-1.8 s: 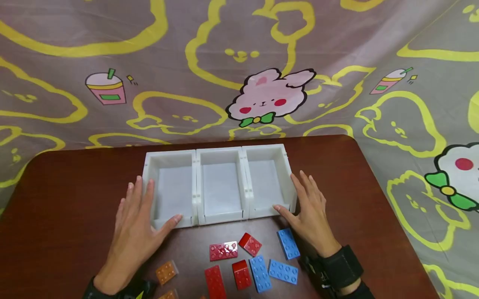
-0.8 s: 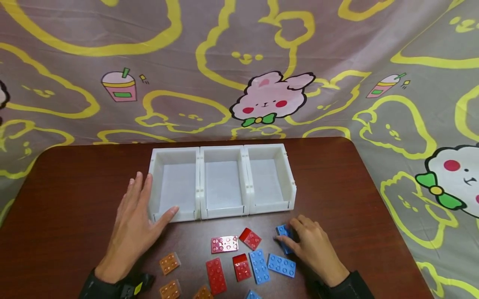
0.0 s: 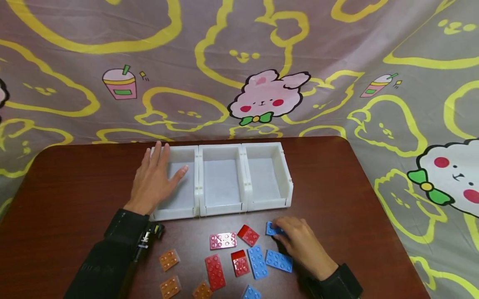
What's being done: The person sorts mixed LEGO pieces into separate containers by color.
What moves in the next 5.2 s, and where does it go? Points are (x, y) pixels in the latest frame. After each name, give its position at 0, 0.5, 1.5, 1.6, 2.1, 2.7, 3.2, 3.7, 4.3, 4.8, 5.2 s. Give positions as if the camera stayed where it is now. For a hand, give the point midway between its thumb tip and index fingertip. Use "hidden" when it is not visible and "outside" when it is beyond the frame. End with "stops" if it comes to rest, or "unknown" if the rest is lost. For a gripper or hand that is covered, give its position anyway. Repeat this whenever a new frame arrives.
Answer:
blue 2x4 brick: (274, 228) (269, 227) (272, 225) (272, 225) (271, 220) (270, 218) stops
blue 2x4 brick: (278, 261) (278, 261) (270, 240) (270, 240) (269, 234) (268, 231) (273, 229) stops
blue 2x4 brick: (257, 262) (257, 262) (257, 262) (257, 262) (257, 262) (257, 262) (266, 256) (268, 245) (271, 244) (276, 243) (276, 243)
blue 2x4 brick: (251, 293) (251, 293) (251, 293) (251, 293) (251, 293) (251, 293) (251, 293) (251, 293) (251, 293) outside (266, 275)
right hand: (268, 231) (265, 234) (267, 245) (266, 245) (265, 238) (261, 244) (264, 269) (271, 254) (273, 252) outside (263, 285)

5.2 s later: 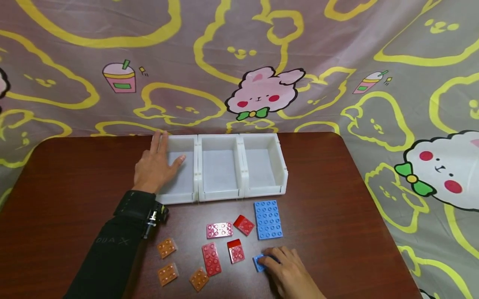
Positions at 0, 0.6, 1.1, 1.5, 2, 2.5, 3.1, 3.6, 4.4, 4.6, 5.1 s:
blue 2x4 brick: (260, 262) (267, 248) stops
red 2x4 brick: (219, 230) (219, 230) (219, 230) (219, 230) (217, 218) stops
red 2x4 brick: (211, 259) (211, 259) (211, 259) (211, 259) (211, 259) (209, 259) (211, 244) (214, 235) stops
right hand: (257, 271) (263, 254) (258, 251) (215, 250) (210, 234) (207, 275) (209, 253) (209, 243) (211, 239) (216, 237) (236, 236)

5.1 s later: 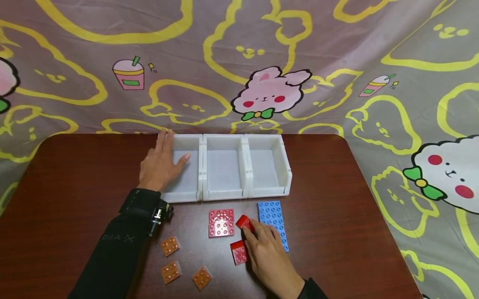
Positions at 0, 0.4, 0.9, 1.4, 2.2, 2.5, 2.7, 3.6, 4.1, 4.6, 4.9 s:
small red curved brick: (244, 223) (243, 227) (238, 244) (234, 255) stops
small red curved brick: (239, 252) (239, 252) (227, 264) (222, 273) stops
right hand: (239, 236) (237, 241) (228, 262) (241, 239) (259, 206) (257, 200) (260, 202) (257, 210) (261, 214) (265, 215) (263, 221)

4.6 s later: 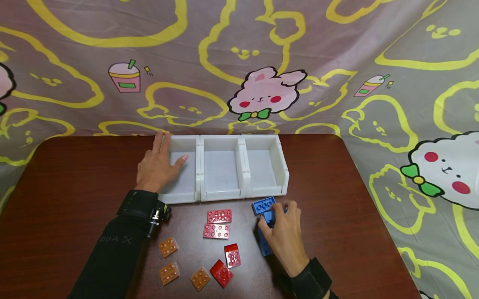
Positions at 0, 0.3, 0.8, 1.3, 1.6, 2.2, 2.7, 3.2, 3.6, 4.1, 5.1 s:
blue 2x4 brick: (263, 236) (263, 236) (263, 236) (263, 236) (263, 236) (270, 235) (273, 232) (267, 230) stops
blue 2x4 brick: (266, 249) (266, 249) (266, 249) (266, 249) (266, 249) (266, 249) (266, 249) (269, 247) (270, 246) (276, 244) (269, 244)
right hand: (263, 214) (261, 221) (257, 220) (262, 213) (264, 214) (264, 222) (268, 229) (260, 239) (260, 241) (268, 243) (265, 228)

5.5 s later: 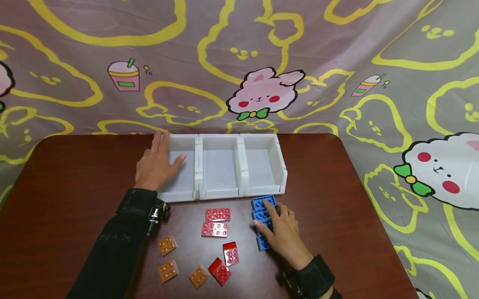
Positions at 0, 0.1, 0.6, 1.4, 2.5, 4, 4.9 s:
blue 2x4 brick: (263, 243) (263, 243) (263, 248) (273, 246) stops
right hand: (256, 212) (256, 213) (256, 217) (218, 221) (214, 214) (219, 228) (222, 223)

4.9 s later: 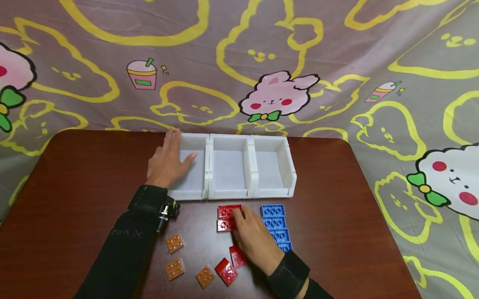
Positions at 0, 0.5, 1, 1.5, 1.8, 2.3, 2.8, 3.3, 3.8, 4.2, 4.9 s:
small red curved brick: (237, 257) (233, 254) (256, 215) (248, 206) (246, 206) (249, 211) stops
small red curved brick: (226, 272) (226, 272) (226, 272) (226, 272) (226, 272) (222, 270) (247, 245) (249, 231) stops
right hand: (230, 224) (227, 250) (251, 214) (245, 209) (244, 211) (218, 268) (237, 243) (246, 237) (244, 234) (217, 249) (167, 252)

